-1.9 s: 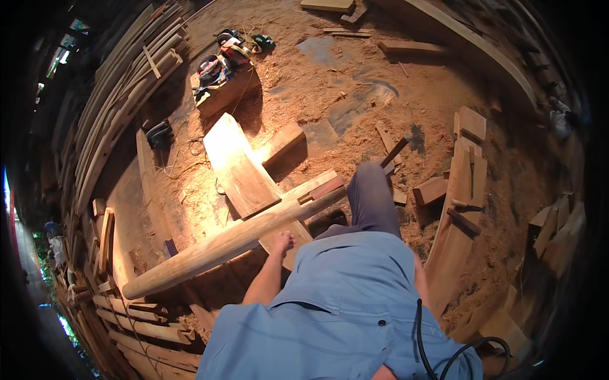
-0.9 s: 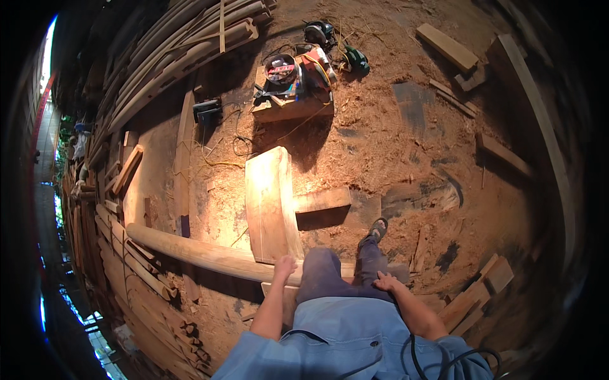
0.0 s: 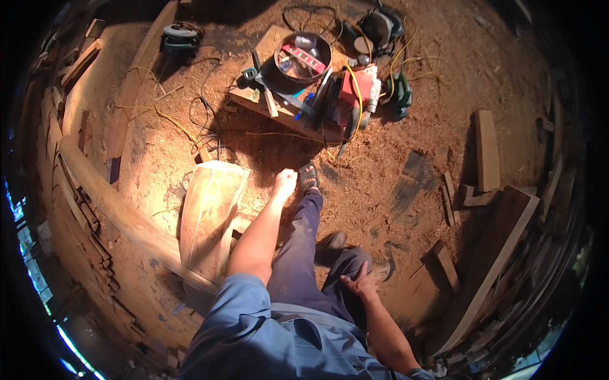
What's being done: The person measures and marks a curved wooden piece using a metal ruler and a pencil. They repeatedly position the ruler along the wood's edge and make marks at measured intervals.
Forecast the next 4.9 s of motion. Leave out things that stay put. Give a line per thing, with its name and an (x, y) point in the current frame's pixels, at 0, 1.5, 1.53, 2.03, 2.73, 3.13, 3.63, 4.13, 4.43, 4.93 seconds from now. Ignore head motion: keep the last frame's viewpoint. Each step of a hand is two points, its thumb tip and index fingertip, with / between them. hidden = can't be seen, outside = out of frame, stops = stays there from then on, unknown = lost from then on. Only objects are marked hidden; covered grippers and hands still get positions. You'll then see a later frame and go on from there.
metal ruler: hidden (350, 191) (353, 197) (331, 326) (345, 372) (360, 373) (363, 379) (362, 377) (373, 373) (374, 360)
left hand: (295, 173)/(293, 174) (351, 236)/(357, 233) (354, 243)/(360, 240) (359, 340)/(361, 335) (363, 373)/(361, 361) (364, 372)/(364, 367) (373, 376)/(369, 371) (371, 373)/(369, 371) (376, 373)/(374, 371) (374, 360)/(373, 359)
right hand: (343, 278)/(370, 263) (408, 224)/(408, 208) (408, 224)/(405, 208) (350, 323)/(343, 323) (355, 367)/(354, 370) (366, 372)/(366, 372) (373, 377)/(374, 378) (369, 377)/(368, 377) (371, 373)/(370, 373) (369, 350)/(362, 344)

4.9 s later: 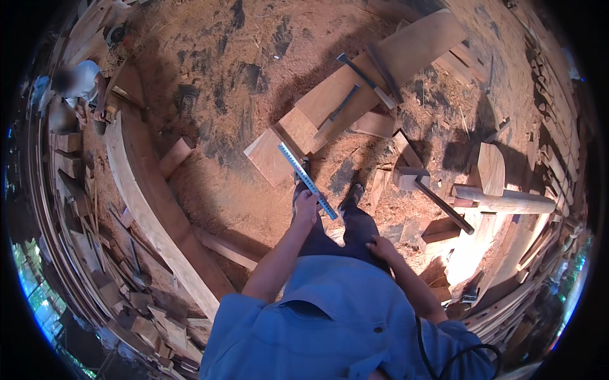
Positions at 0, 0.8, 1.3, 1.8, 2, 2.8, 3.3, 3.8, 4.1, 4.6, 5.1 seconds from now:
metal ruler: (307, 180) (308, 174) (303, 140) (300, 143) (303, 150) (306, 152) (303, 143) (309, 132) stops
long narrow chisel with wooden handle: (337, 112) (337, 112) (337, 112) (337, 112) (337, 112) (348, 103) (354, 91) stops
left hand: (317, 192)/(318, 191) (300, 166)/(301, 168) (293, 126)/(292, 127) (289, 115)/(284, 112) (312, 131)/(304, 118) (334, 135)/(330, 126) (345, 120)/(338, 111) (289, 109)/(286, 107) stops
right hand: (366, 244)/(371, 235) (333, 194)/(331, 194) (319, 165)/(317, 167) (317, 168)/(315, 171) (322, 169)/(321, 170) (328, 172)/(327, 174) (325, 165)/(323, 166) (330, 157)/(327, 160) (330, 155)/(327, 156) (325, 152)/(325, 152) (326, 151)/(324, 152)

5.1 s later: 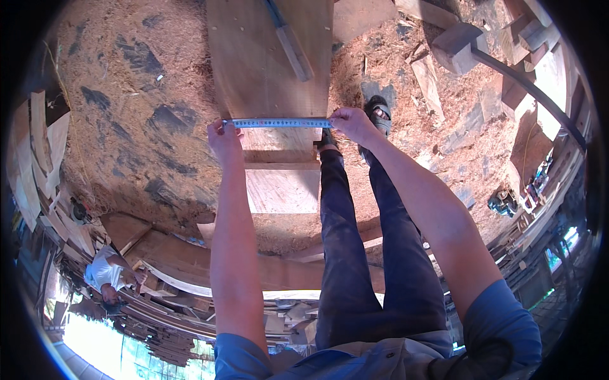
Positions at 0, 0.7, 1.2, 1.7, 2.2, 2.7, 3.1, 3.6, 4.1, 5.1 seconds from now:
metal ruler: (279, 123) (276, 123) (285, 150) (360, 226) (432, 182) hidden hidden hidden (524, 20) (518, 21)
left hand: (230, 124)/(224, 120) (232, 125)/(224, 120) (234, 140)/(225, 137) (388, 240)/(386, 232) (443, 188)/(429, 175) unknown
right hand: (331, 122)/(330, 122) (330, 120)/(328, 122) (337, 151)/(335, 153) (396, 249)/(392, 244) (466, 226)/(458, 220) (551, 147)/(542, 124) (565, 73)/(553, 60) unknown

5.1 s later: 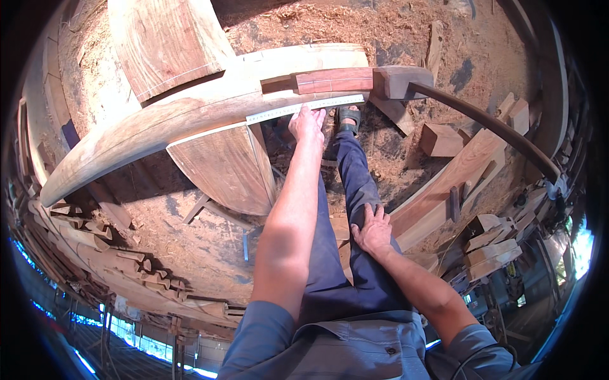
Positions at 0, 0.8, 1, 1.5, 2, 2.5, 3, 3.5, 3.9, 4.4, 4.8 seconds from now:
metal ruler: (305, 106) (304, 107) (305, 106) (304, 105) (303, 107) (302, 107) (305, 107) (303, 108) (300, 109) (247, 144) (133, 158)
left hand: (303, 104)/(306, 104) (304, 103)/(306, 105) (304, 102)/(306, 105) (303, 102)/(304, 105) (302, 104)/(305, 105) (302, 104)/(304, 104) (304, 104)/(307, 104) (302, 105)/(305, 106) (299, 107)/(302, 107) (243, 142)/(252, 138) (131, 168)/(132, 160)

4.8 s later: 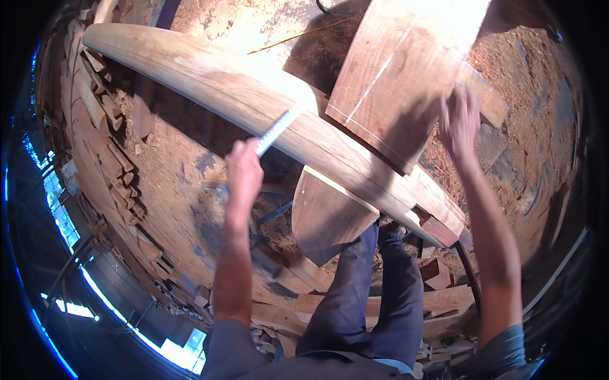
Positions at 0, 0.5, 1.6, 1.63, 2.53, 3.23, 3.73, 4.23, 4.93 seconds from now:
metal ruler: (264, 142) (282, 75) (285, 81) (285, 81) (285, 78) (284, 79) (285, 78) (283, 79) (279, 84)
left hand: (253, 150)/(259, 142) (275, 71)/(283, 76) (297, 84)/(299, 88) (297, 84)/(299, 87) (305, 87)/(306, 86) (306, 91)/(303, 89) (308, 91)/(308, 87) (303, 93)/(306, 90) (299, 96)/(303, 95)
right hand: (440, 103)/(457, 86) (393, 20)/(425, 13) (390, 25)/(422, 15) unknown

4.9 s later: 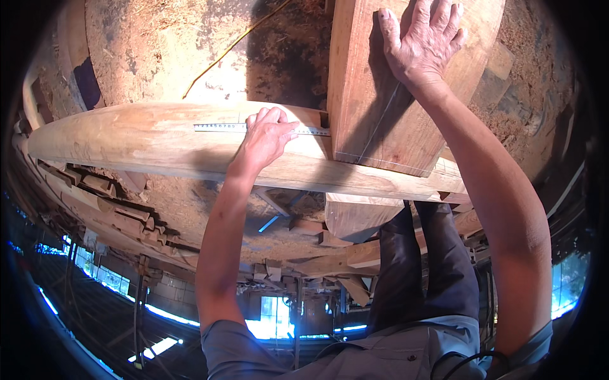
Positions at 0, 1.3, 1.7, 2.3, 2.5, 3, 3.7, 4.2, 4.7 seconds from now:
metal ruler: (262, 128) (263, 123) (250, 133) (345, 260) (353, 267) (343, 259) (400, 249) (397, 262) (396, 276)
left hand: (291, 134)/(295, 129) (295, 129)/(298, 123) (275, 132)/(277, 120) (350, 255)/(344, 249) (354, 267)/(352, 265) (343, 252)/(337, 248) (393, 246)/(390, 238) (403, 265)/(401, 261) (399, 276)/(395, 274)

